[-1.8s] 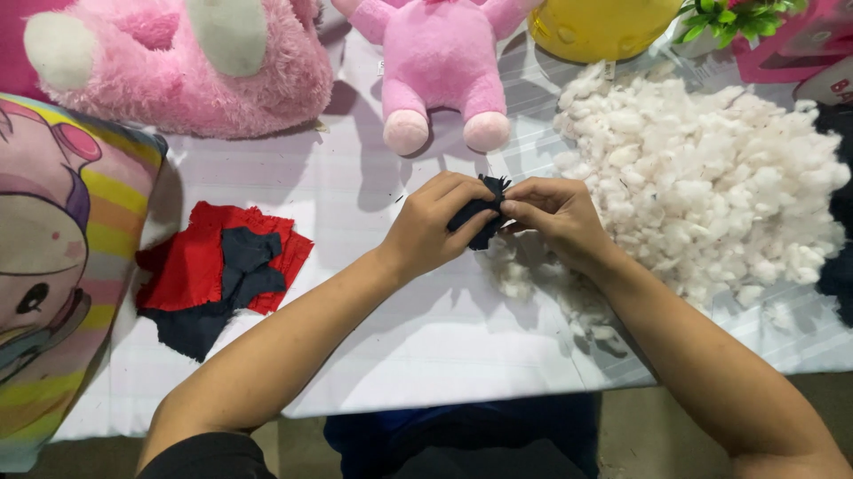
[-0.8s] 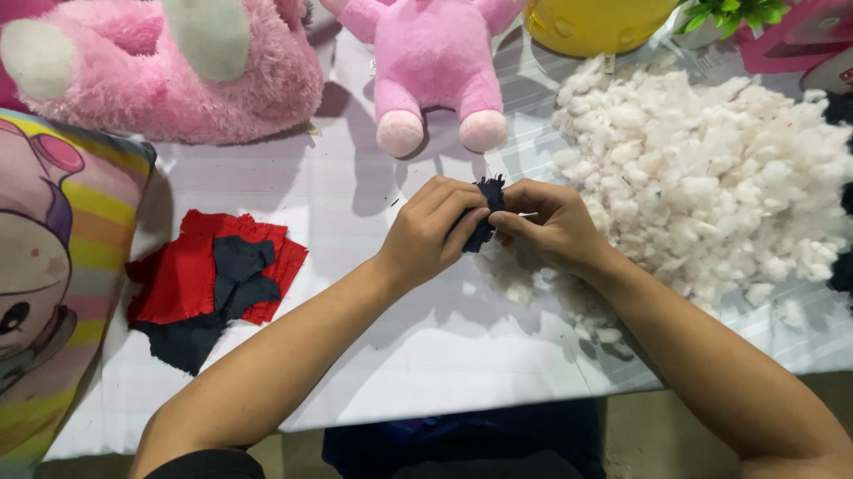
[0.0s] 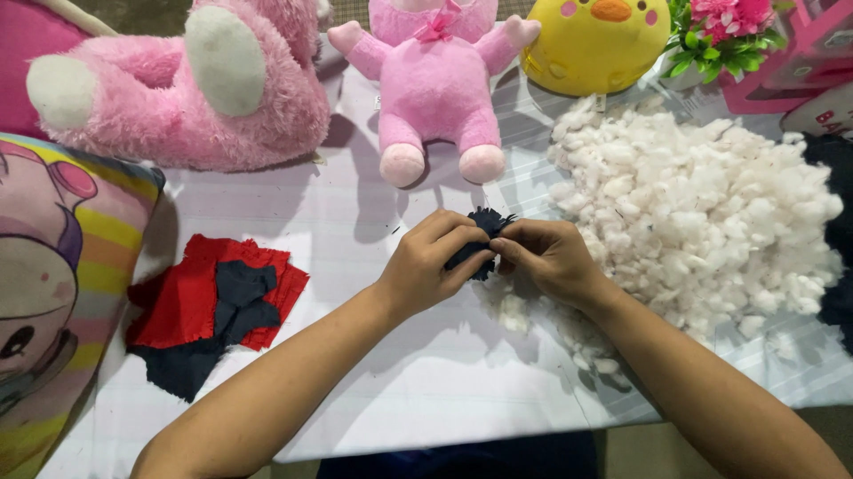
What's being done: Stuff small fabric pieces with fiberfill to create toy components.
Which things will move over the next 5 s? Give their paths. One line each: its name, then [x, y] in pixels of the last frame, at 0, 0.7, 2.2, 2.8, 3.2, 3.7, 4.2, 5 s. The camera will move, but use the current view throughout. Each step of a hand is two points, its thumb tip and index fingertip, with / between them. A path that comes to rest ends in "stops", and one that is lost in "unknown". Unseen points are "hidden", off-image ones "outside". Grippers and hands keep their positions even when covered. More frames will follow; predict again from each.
left hand: [491, 248]/[486, 241] [467, 224]/[469, 229] [478, 234]/[480, 236] [481, 234]/[480, 235] [479, 233]/[481, 233] [480, 233]/[481, 234] [481, 234]/[483, 236] [488, 241]/[492, 236]
right hand: [496, 241]/[492, 251] [495, 244]/[503, 245] [493, 243]/[491, 232] [493, 236]/[499, 230] [492, 237]/[482, 225] [491, 241]/[486, 235] [498, 236]/[493, 231] [497, 242]/[501, 235]

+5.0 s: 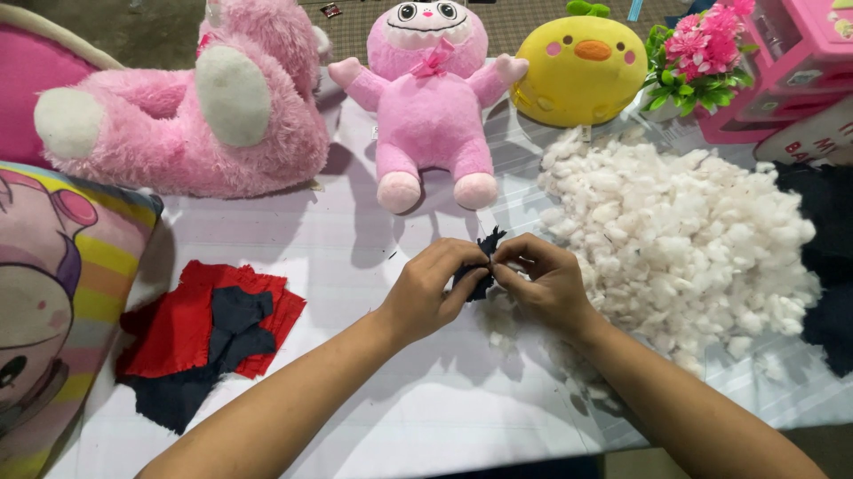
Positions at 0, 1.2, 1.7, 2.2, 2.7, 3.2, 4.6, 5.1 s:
small dark navy fabric piece: [481, 263] [480, 262] [477, 267] [476, 270] [477, 269] [479, 273] [474, 288] [475, 287]
left hand: [483, 267]/[487, 261] [477, 263]/[478, 255] [477, 264]/[479, 262] [483, 274]/[486, 259] [468, 260]/[490, 241] [472, 257]/[487, 238] [470, 258]/[483, 255] [477, 259]/[483, 250]
right hand: [492, 267]/[495, 260] [492, 263]/[481, 257] [485, 270]/[475, 264] [486, 269]/[479, 262] [492, 267]/[487, 262] [493, 260]/[486, 259] [488, 273]/[478, 272] [492, 274]/[482, 275]

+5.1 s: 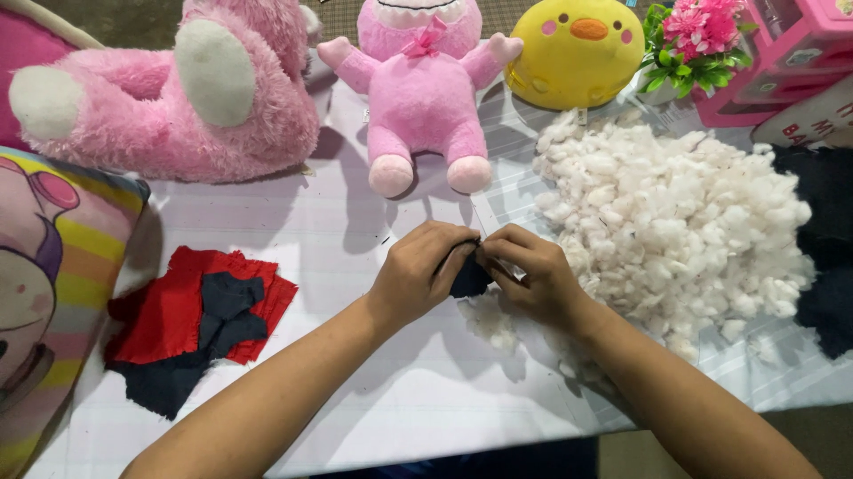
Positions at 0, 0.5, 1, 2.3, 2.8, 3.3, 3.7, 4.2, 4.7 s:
small dark navy fabric piece: [469, 271] [476, 252] [471, 261] [464, 265] [466, 268] [480, 276] [488, 277] [484, 261] [476, 259]
left hand: [471, 243]/[477, 234] [474, 245]/[474, 235] [466, 244]/[473, 243] [469, 244]/[474, 244] [472, 250]/[478, 249] [482, 257]/[486, 257] [487, 272]/[484, 266] [483, 252]/[484, 251] [477, 245]/[481, 244]
right hand: [487, 259]/[477, 260] [491, 241]/[480, 238] [488, 246]/[491, 242] [487, 259]/[472, 247] [483, 260]/[483, 258] [488, 242]/[507, 235] [508, 231]/[504, 225] [507, 232]/[509, 226] [492, 243]/[498, 237]

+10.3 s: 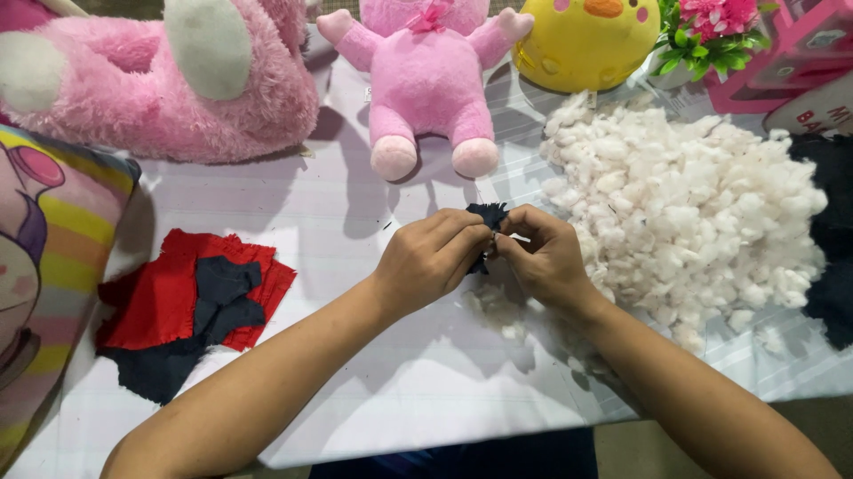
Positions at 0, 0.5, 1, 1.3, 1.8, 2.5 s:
small dark navy fabric piece: [485, 233] [481, 243] [479, 243] [473, 237] [470, 252] [455, 305]
left hand: [491, 235]/[491, 231] [488, 232]/[494, 230] [482, 232]/[487, 228] [478, 226]/[483, 223] [482, 232]/[490, 229] [451, 290]/[464, 268]
right hand: [490, 237]/[494, 234] [494, 232]/[491, 224] [493, 235]/[497, 228] [477, 248]/[482, 228] [485, 246]/[486, 233] [483, 292]/[470, 289]

